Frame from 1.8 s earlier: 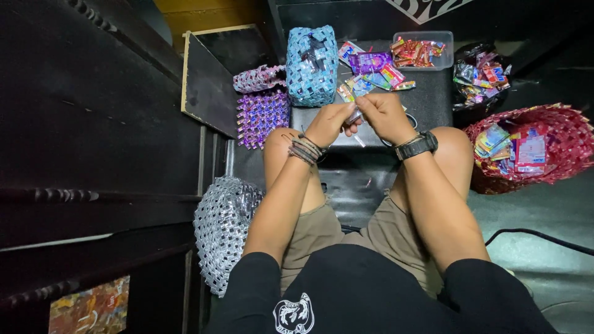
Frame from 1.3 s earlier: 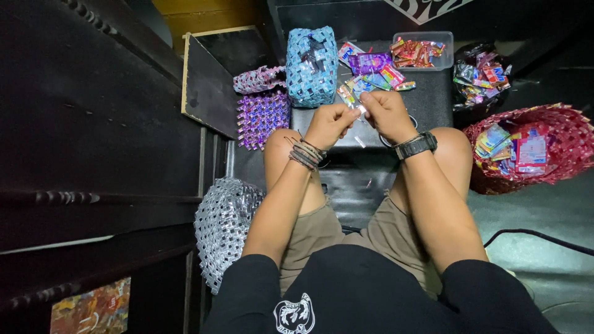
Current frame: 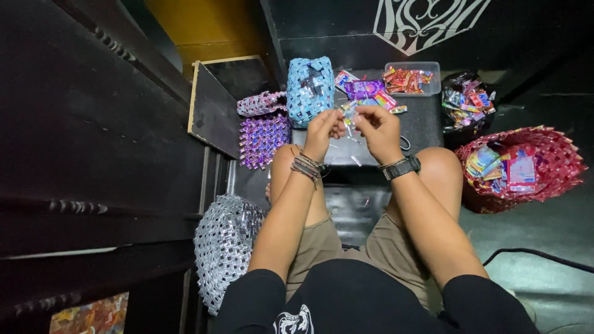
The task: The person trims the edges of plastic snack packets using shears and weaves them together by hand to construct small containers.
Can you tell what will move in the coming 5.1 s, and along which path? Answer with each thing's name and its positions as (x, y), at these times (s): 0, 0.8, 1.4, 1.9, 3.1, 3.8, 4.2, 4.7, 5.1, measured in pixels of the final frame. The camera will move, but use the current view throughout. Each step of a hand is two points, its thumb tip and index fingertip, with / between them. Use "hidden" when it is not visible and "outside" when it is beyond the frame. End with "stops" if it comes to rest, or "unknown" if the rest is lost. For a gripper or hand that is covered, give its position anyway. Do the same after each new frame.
small silver foil wrapper strip: (349, 113) (351, 112) (344, 118) (340, 116) (348, 122) (363, 135) (361, 139) (370, 152) (367, 160)
left hand: (334, 112)/(342, 117) (345, 120)/(345, 110) (336, 116)/(341, 110) (328, 114)/(333, 108) (334, 119)/(337, 118) (346, 135)/(353, 133) (349, 137)/(356, 134) (364, 150)/(362, 152) (355, 164)/(344, 163)
right hand: (357, 119)/(357, 110) (355, 117)/(357, 111) (349, 122)/(350, 117) (343, 128)/(350, 123) (345, 132)/(355, 123) (371, 132)/(376, 134) (370, 134)/(371, 136) (376, 151)/(379, 148) (379, 167)/(386, 167)

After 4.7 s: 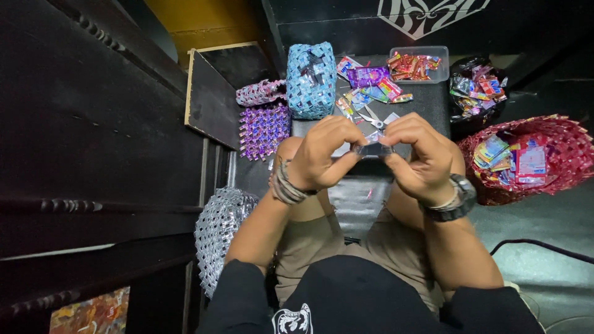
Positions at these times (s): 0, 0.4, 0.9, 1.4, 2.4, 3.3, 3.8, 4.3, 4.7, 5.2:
small silver foil wrapper strip: (373, 147) (370, 156) (360, 137) (361, 127) (351, 118) (349, 120) (354, 117) (346, 115) (354, 115) (330, 88)
left hand: (367, 145)/(365, 148) (357, 161)/(346, 159) (357, 139)/(346, 146) (351, 126)/(349, 124) (343, 117)/(346, 118) (335, 112)/(345, 113) (349, 121)/(341, 107) (341, 116)/(326, 106) (314, 114)/(300, 105) (274, 117)/(274, 113)
right hand: (380, 146)/(383, 142) (383, 164)/(391, 164) (364, 139)/(377, 146) (372, 127)/(384, 123) (354, 115)/(357, 117) (356, 124)/(358, 120) (354, 121)/(357, 118) (353, 120)/(353, 120) (362, 119)/(363, 120) (334, 89)/(338, 87)

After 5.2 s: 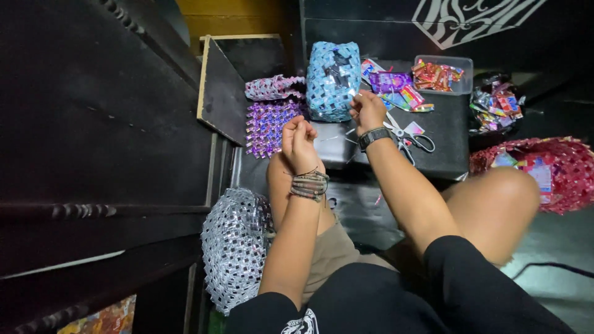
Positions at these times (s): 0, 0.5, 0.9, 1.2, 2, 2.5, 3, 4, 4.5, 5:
left hand: (301, 122)/(300, 117) (290, 124)/(290, 120) (300, 124)/(300, 120) (316, 115)/(317, 115) (389, 107)/(379, 93) (468, 165)/(478, 134) (510, 327)/(552, 322) (565, 172)/outside (523, 195)/(536, 185) (517, 162)/(518, 122)
right hand: (358, 95)/(362, 93) (355, 84)/(353, 86) (393, 122)/(390, 122) (416, 133)/(414, 134) (437, 173)/(435, 167) (495, 215)/(503, 208) (464, 305)/(465, 313) (577, 251)/outside (585, 124)/outside (522, 151)/(549, 111)

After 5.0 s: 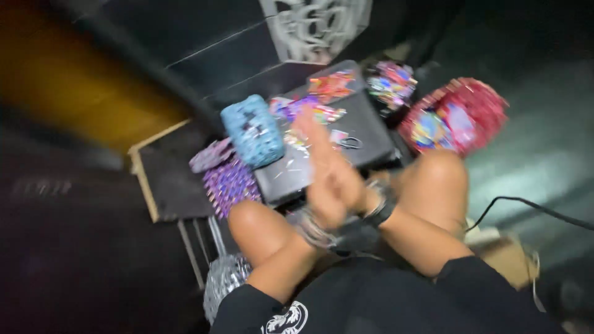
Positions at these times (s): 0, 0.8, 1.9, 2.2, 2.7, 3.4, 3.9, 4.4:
pink and yellow packet: (324, 112) (324, 112) (324, 112) (324, 112) (324, 112) (324, 112) (279, 112) (293, 105)
left hand: (320, 167)/(304, 131) (200, 200)/(183, 168) (289, 176)/(288, 166) (232, 152)/(230, 149) (251, 169)/(247, 166) (258, 158)/(254, 155) stops
right hand: (317, 157)/(307, 117) (256, 231)/(211, 194) (283, 161)/(269, 155) (284, 185)/(288, 171) (300, 137)/(297, 126) (295, 127)/(295, 122) (296, 121)/(299, 120) (307, 102)/(306, 97)

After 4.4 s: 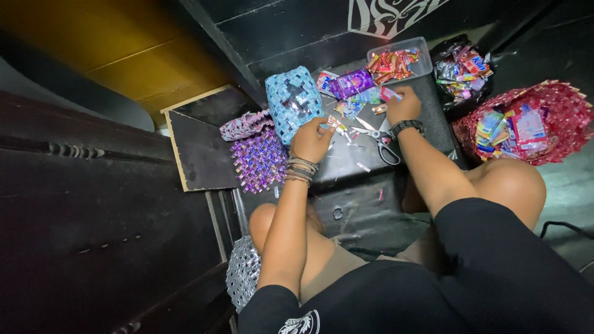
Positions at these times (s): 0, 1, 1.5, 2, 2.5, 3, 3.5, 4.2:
purple plastic packet: (352, 83) (341, 84) (316, 114) (294, 101) (298, 100) (304, 104) (305, 106) (290, 87)
pink and yellow packet: (390, 96) (398, 113) stops
green and orange pastel packet: hidden (367, 91) (367, 91) (367, 91) (367, 91) (374, 86) (326, 94) (287, 94)
left hand: (331, 129)/(325, 123) (330, 123)/(318, 117) (305, 124)/(304, 123) (294, 111)/(289, 107) (297, 111)/(294, 107) (301, 114)/(299, 110) (301, 112)/(299, 111) (287, 109)/(283, 107)
right hand: (394, 98)/(396, 93) (337, 117)/(340, 94) (334, 156)/(324, 144) (347, 118)/(338, 97) (346, 113)/(346, 90) (352, 118)/(355, 105) (333, 137)/(330, 116) (351, 117)/(354, 93)

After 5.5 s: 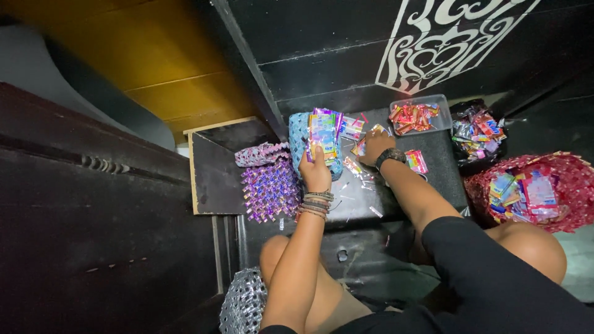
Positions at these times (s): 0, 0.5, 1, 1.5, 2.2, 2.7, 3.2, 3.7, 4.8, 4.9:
purple plastic packet: (329, 126) (330, 124) (333, 123) (325, 114) (323, 114) (324, 113) (328, 109) (334, 115) (380, 103) (372, 110)
red and white Klin packet: (351, 128) (351, 128) (351, 128) (351, 128) (352, 120) (354, 135) (361, 132) (355, 132) (370, 111) (362, 119)
light blue and green Klin packet: (322, 137) (324, 137) (332, 134) (319, 133) (317, 137) (317, 136) (322, 136) (322, 137) (366, 106) (358, 115)
yellow and white packet: (375, 133) (382, 135) (351, 131) (308, 122) (304, 113) (309, 112) (308, 111) (308, 126) (343, 119) (345, 124)
left hand: (319, 148)/(318, 146) (320, 147)/(320, 144) (327, 145)/(330, 143) (319, 142)/(319, 142) (317, 140)/(318, 140) (318, 140)/(316, 138) (320, 141)/(315, 133) (326, 146)/(324, 143) (299, 135)/(292, 132) (301, 136)/(294, 132)
right hand: (359, 158)/(372, 134) (370, 148)/(374, 142) (363, 146)/(356, 133) (346, 159)/(347, 151) (351, 142)/(350, 131) (357, 141)/(363, 129) (363, 135)/(369, 132) (353, 126)/(354, 131) (360, 119)/(368, 119) (364, 121)/(377, 123)

